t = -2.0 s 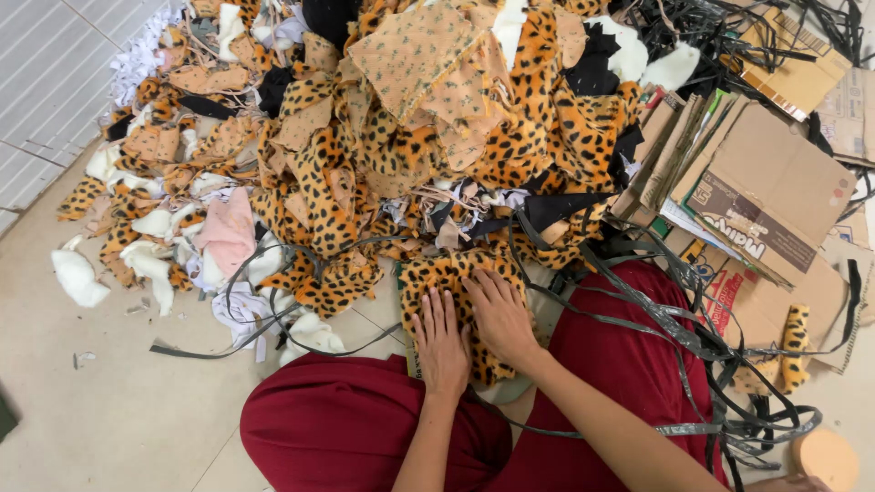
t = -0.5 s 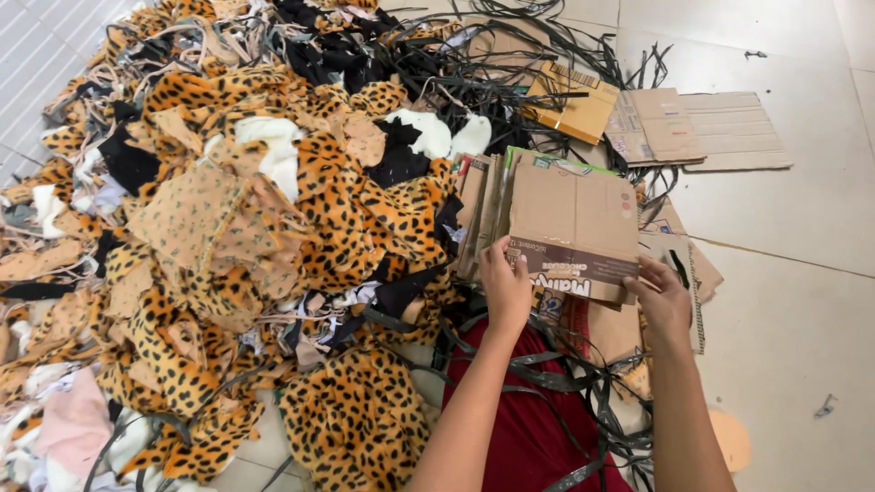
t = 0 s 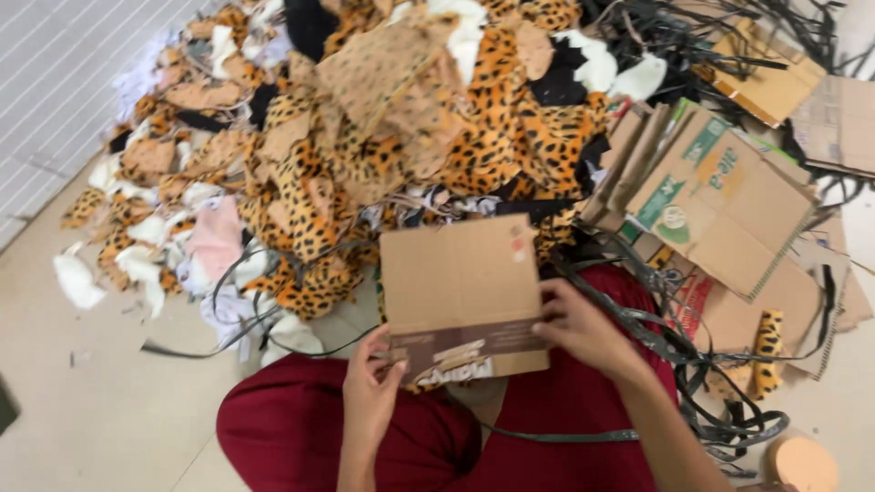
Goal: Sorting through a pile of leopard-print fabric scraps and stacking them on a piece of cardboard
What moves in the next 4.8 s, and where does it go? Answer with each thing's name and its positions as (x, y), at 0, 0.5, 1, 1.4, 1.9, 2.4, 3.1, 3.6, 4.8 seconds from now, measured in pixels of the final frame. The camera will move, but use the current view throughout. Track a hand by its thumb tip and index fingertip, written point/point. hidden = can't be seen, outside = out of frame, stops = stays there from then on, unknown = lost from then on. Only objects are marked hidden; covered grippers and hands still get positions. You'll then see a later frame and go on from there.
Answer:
brown cardboard piece with chocolate label: (462, 301) (439, 326) (437, 326) (435, 321) (434, 324) stops
squarish tan-backed leopard scrap: (383, 71) (383, 71) (383, 71) (383, 71) (383, 71) (383, 71) (360, 75) (429, 267) (431, 320)
left hand: (402, 362)/(387, 327) (389, 385)/(381, 352) (396, 370)/(381, 343) (425, 351)/(423, 295) (422, 349)/(424, 295) (436, 305)/(428, 287) (405, 216)/(404, 205) (377, 281)/(412, 266) (404, 331)/(398, 320)
right hand: (535, 330)/(532, 299) (501, 340)/(504, 313) (503, 335)/(503, 290) (464, 347)/(446, 287) (465, 346)/(447, 291) (442, 261)/(432, 256) (381, 76)/(382, 72) (441, 255)/(434, 248) (453, 315)/(458, 302)

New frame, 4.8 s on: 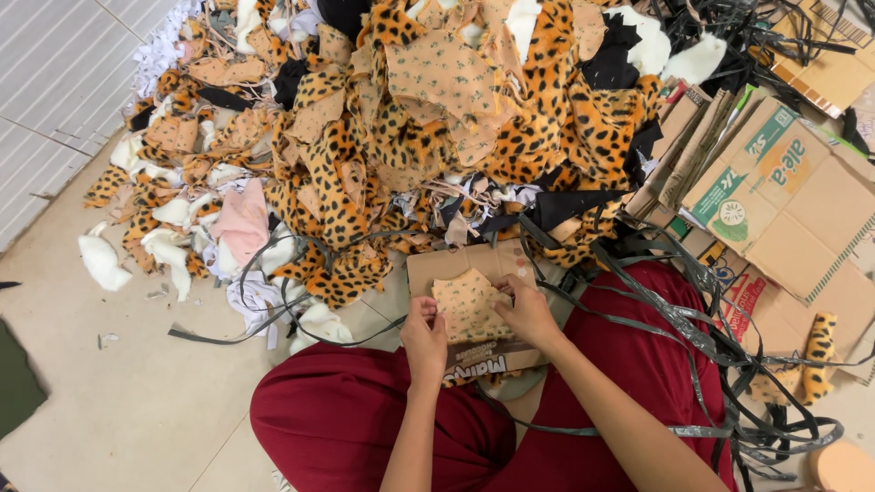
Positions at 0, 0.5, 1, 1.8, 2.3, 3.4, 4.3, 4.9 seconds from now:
squarish tan-backed leopard scrap: (469, 306) (466, 304) (467, 292) (445, 286) (447, 282) stops
left hand: (441, 316)/(434, 305) (450, 334)/(441, 302) (461, 303)/(456, 306) (437, 315)/(429, 313) (438, 306)/(416, 292) (445, 309)/(437, 281) stops
right hand: (493, 302)/(497, 288) (502, 306)/(502, 290) (475, 286)/(470, 255) (485, 266)/(489, 250) (485, 263)/(490, 258) (475, 288)/(471, 268) stops

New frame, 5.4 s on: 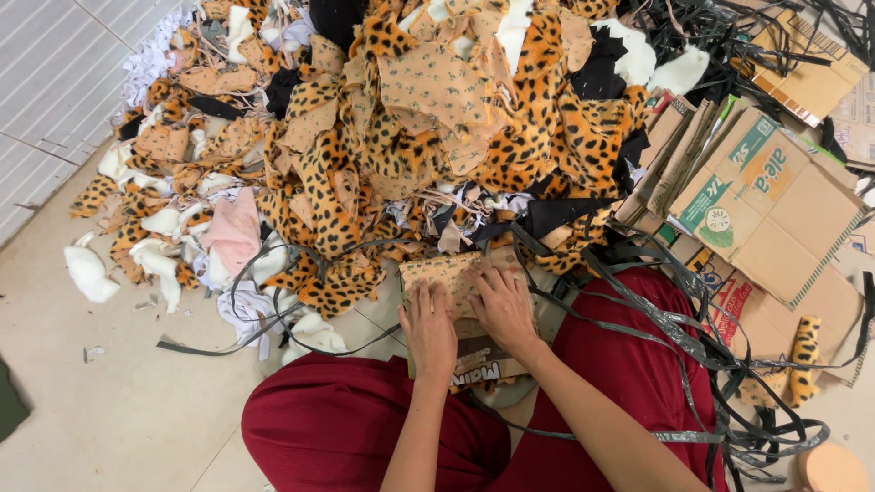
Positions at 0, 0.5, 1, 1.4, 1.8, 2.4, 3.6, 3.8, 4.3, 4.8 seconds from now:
angular tan-backed leopard scrap: (428, 79) (428, 79) (428, 79) (428, 79) (428, 79) (428, 79) (428, 79) (435, 83) (487, 223) (505, 302)
left hand: (446, 314)/(440, 287) (445, 313)/(440, 287) (446, 313)/(440, 287) (448, 307)/(440, 284) (448, 311)/(438, 279) (452, 310)/(443, 284) (477, 234)/(463, 208) (461, 191)/(445, 167) (454, 195)/(461, 177) (487, 318)/(472, 305)
right hand: (470, 295)/(467, 274) (468, 294)/(467, 274) (468, 294)/(466, 274) (467, 292)/(465, 273) (465, 295)/(465, 271) (468, 296)/(465, 268) (488, 162)/(492, 152) (466, 110)/(488, 94) (511, 184)/(503, 181) (503, 262)/(497, 252)

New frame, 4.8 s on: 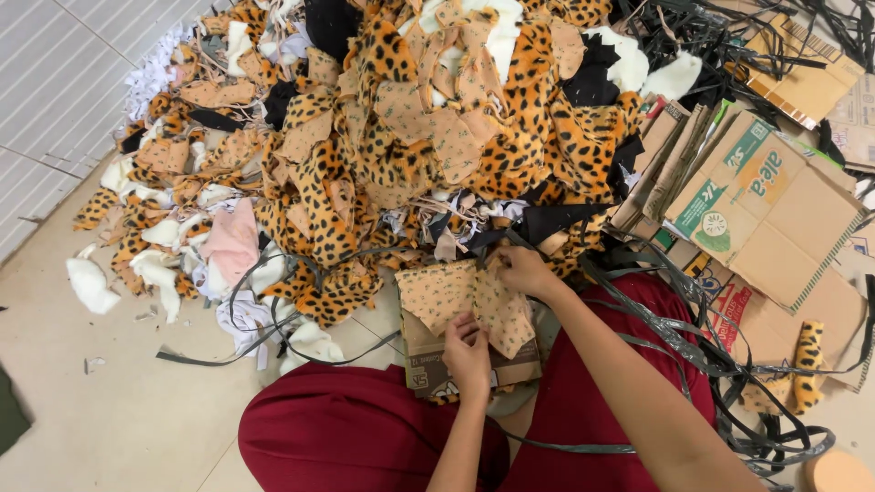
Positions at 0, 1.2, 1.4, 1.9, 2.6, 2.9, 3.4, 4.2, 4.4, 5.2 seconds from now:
angular tan-backed leopard scrap: (503, 312) (500, 293) (499, 291) (501, 294) (498, 294) (497, 291) (494, 290) (493, 292) (495, 290) (488, 301)
left hand: (484, 328)/(469, 315) (470, 326)/(458, 298) (469, 324)/(457, 296) (483, 284)/(486, 261) (466, 297)/(465, 270) (456, 310)/(448, 278) (457, 311)/(449, 278) (457, 313)/(449, 280) (458, 313)/(449, 281) (444, 272)/(438, 254)
right hand: (499, 271)/(494, 261) (515, 303)/(519, 276) (506, 304)/(508, 283) (500, 308)/(502, 282) (491, 311)/(499, 285) (481, 307)/(476, 278) (480, 292)/(478, 263) (481, 303)/(479, 274) (482, 303)/(478, 274) (452, 159)/(474, 146)

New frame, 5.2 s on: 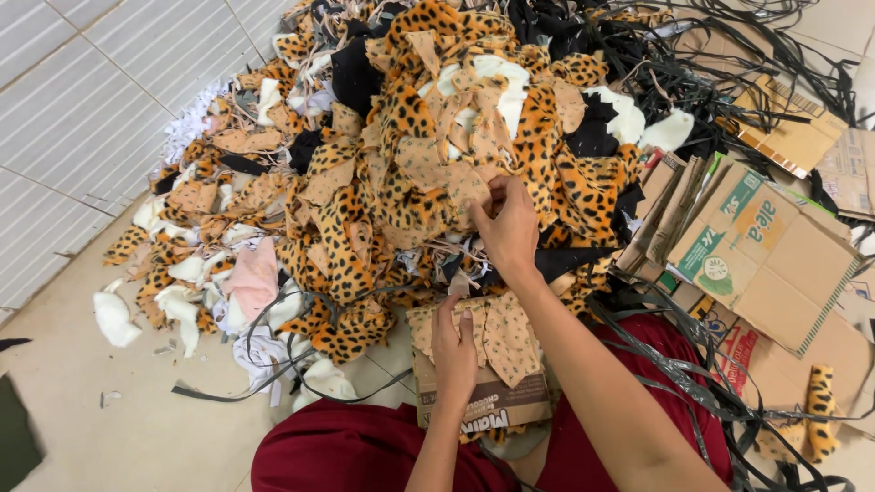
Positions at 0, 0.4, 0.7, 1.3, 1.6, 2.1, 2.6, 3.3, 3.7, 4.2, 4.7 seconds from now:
irregular tan-backed leopard scrap: (468, 194) (490, 240) (481, 347) (455, 384) (452, 383) (451, 381) (463, 384) (471, 384) (479, 392) (467, 399) (456, 389)
left hand: (463, 309)/(456, 292) (456, 294)/(494, 279) (452, 338)/(446, 320) (431, 383)/(415, 364) (418, 380)/(408, 361) (418, 375)/(403, 357) (426, 385)/(415, 367) (436, 391)/(424, 370) (499, 396)/(492, 368) (438, 382)/(430, 374) (418, 370)/(411, 361)
right hand: (471, 204)/(491, 193) (490, 234)/(490, 228) (498, 360)/(501, 347) (488, 404)/(487, 388) (487, 408)/(486, 389) (490, 401)/(491, 386) (505, 391)/(509, 381) (514, 384)/(518, 375) (497, 392)/(493, 384) (489, 394)/(492, 381) (484, 388)/(484, 375)

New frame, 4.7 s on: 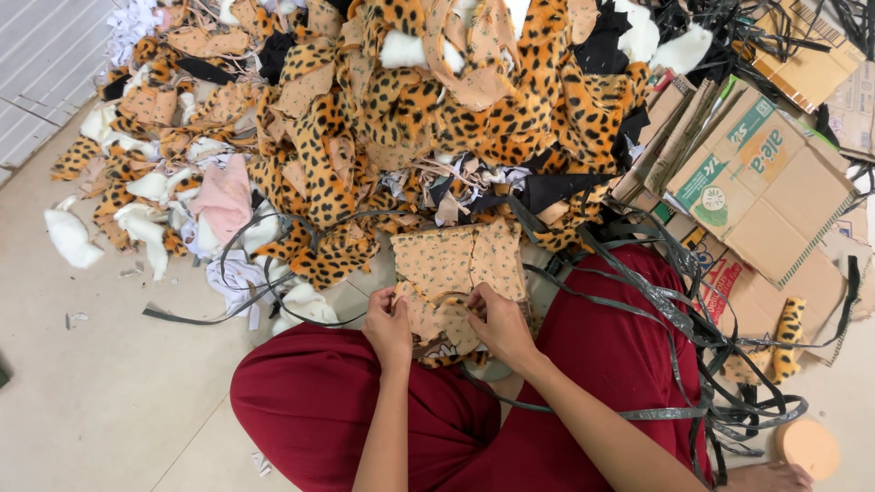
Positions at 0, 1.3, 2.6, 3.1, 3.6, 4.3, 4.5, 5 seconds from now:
irregular tan-backed leopard scrap: (440, 320) (442, 314) (426, 308) stops
small tan-backed leopard scrap: hidden hidden (496, 156) (493, 323) (489, 322) stops
left hand: (402, 301)/(394, 292) (405, 302)/(394, 290) (475, 225)/(504, 211) (480, 328)/(468, 309) (480, 344)/(462, 318) (456, 336)/(439, 310) (457, 335)/(441, 311) (476, 336)/(468, 313)
right hand: (469, 319)/(469, 306) (475, 304)/(478, 298) (514, 153)/(524, 161) (527, 304)/(530, 297) (526, 307)/(516, 301) (518, 316)/(515, 308) (522, 311)/(520, 305) (508, 316)/(504, 307)

